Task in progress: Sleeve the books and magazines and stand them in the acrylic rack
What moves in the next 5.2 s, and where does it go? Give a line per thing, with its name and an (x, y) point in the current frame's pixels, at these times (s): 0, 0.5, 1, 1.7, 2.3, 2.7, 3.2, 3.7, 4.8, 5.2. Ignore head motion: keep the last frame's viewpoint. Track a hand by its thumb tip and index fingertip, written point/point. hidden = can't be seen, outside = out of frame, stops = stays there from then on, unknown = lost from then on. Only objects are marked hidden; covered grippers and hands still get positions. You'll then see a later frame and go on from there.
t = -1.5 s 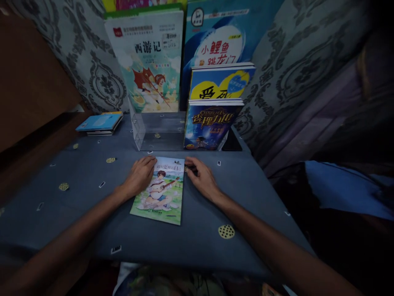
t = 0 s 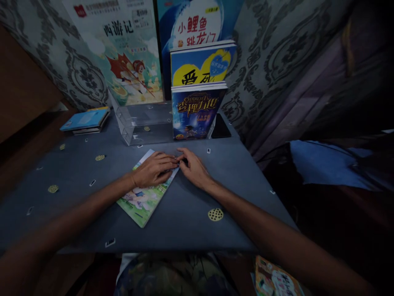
green book with guitar-playing boy on cover: (148, 186) (146, 184) (146, 183) (146, 183) (147, 184) (143, 174) (142, 170) stops
left hand: (172, 173)/(180, 170) (171, 179)/(169, 177) (170, 175)/(168, 176) (171, 178)/(168, 178) (141, 223)/(150, 191) (151, 202)/(153, 180) (152, 196)/(155, 182) (150, 194)/(156, 186) (147, 207)/(154, 196) (125, 207)/(134, 196)
right hand: (181, 162)/(173, 150) (182, 157)/(177, 148) (184, 155)/(178, 148) (180, 162)/(173, 158) (169, 170)/(165, 163) (160, 158)/(159, 151) (162, 163)/(156, 159) (164, 181)/(155, 178) (160, 198)/(149, 197) (161, 199)/(151, 198)

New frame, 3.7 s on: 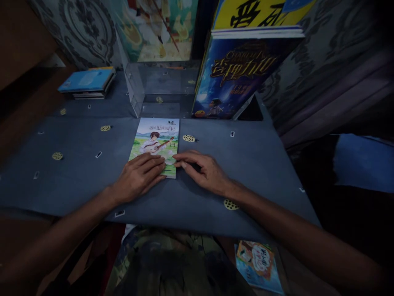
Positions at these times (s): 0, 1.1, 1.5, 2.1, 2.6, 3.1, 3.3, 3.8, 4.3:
left hand: (162, 175)/(169, 167) (158, 188)/(166, 177) (135, 185)/(143, 175) (139, 160)/(134, 164) (144, 138)/(139, 140) (138, 125)/(134, 120) (145, 130)/(143, 126) (142, 128)/(142, 123) (139, 126)/(142, 119)
right hand: (181, 163)/(169, 159) (175, 181)/(163, 179) (175, 182)/(164, 180) (172, 173)/(164, 166) (169, 135)/(170, 123) (170, 135)/(170, 122) (169, 136)/(170, 122) (169, 136)/(171, 118) (168, 133)/(177, 113)

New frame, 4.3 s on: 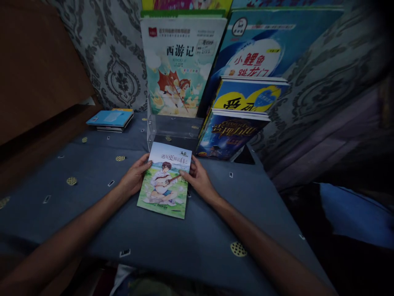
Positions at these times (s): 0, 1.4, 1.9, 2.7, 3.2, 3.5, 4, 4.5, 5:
green book with guitar-playing boy on cover: (166, 179) (162, 161) (166, 187) (166, 185) (165, 184) (165, 186) (164, 188) (164, 185) (164, 188)
left hand: (155, 162)/(156, 155) (150, 167)/(154, 156) (150, 190)/(165, 184) (152, 182)/(161, 178) (175, 187)/(185, 179) (177, 207)/(191, 203) (168, 224)/(186, 224) (131, 217)/(145, 211) (132, 212)/(145, 210)
right hand: (179, 171)/(185, 153) (183, 170)/(177, 162) (189, 185)/(174, 182) (180, 170)/(173, 159) (182, 168)/(174, 159) (182, 168)/(174, 159) (178, 172)/(172, 162) (176, 171)/(171, 162) (177, 179)/(171, 170)

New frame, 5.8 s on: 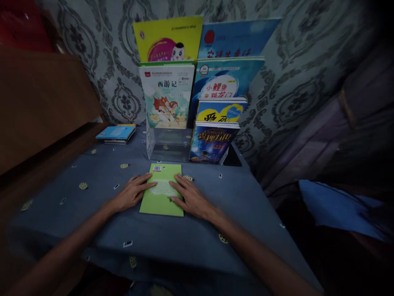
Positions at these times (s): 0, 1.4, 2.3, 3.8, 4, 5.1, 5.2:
green book with guitar-playing boy on cover: (164, 188) (174, 192) (174, 177) (166, 119) (165, 108) (166, 119) (165, 121)
left hand: (144, 190)/(156, 183) (151, 195)/(158, 187) (154, 177)/(155, 167) (149, 128)/(145, 126) (148, 119)/(145, 120) (151, 122)/(149, 118) (149, 122)/(149, 118)
right hand: (171, 198)/(170, 182) (186, 203)/(182, 199) (180, 181)/(175, 179) (178, 126)/(176, 125) (178, 118)/(177, 118) (180, 128)/(178, 123) (180, 129)/(177, 124)

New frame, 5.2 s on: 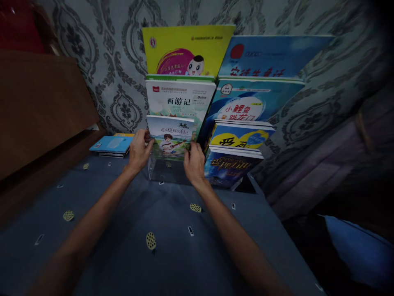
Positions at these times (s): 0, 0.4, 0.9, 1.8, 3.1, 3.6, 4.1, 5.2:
green book with guitar-playing boy on cover: (169, 140) (171, 139) (172, 140) (170, 149) stops
light blue book: (111, 144) (111, 144) (111, 144) (111, 144) (112, 146) (110, 153) (109, 171) (120, 192)
left hand: (152, 140)/(151, 137) (152, 137)/(152, 136) (152, 137)/(151, 134) (150, 142)/(149, 140) (124, 155)/(122, 150) (117, 162)/(120, 160) (114, 182)/(120, 179) (112, 188)/(112, 178)
right hand: (187, 151)/(184, 144) (190, 150)/(189, 143) (189, 151)/(186, 147) (189, 152)/(187, 144) (174, 202)/(163, 198) (173, 203)/(162, 200) (173, 203)/(162, 202) (172, 203)/(163, 204)

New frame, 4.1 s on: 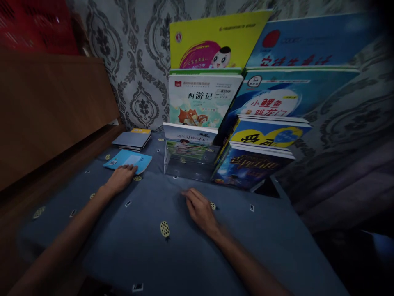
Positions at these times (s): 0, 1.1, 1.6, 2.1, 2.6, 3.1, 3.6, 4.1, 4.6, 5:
light blue book: (128, 162) (137, 183) (155, 212) (173, 223) (201, 230) (218, 233) stops
left hand: (133, 172)/(137, 170) (131, 178)/(130, 169) (150, 201)/(153, 188) (169, 203)/(176, 197) (198, 211)/(205, 206) (216, 212)/(224, 210) (200, 197)/(202, 194) (201, 196)/(201, 196) (195, 197)/(200, 190) (197, 198)/(200, 193)
right hand: (188, 197)/(177, 194) (187, 197)/(178, 197) (188, 198)/(181, 196) (189, 204)/(180, 200) (216, 203)/(209, 195) (245, 207)/(240, 198) (218, 211)/(209, 200) (215, 207)/(205, 198) (203, 211)/(198, 194) (229, 212)/(221, 197)

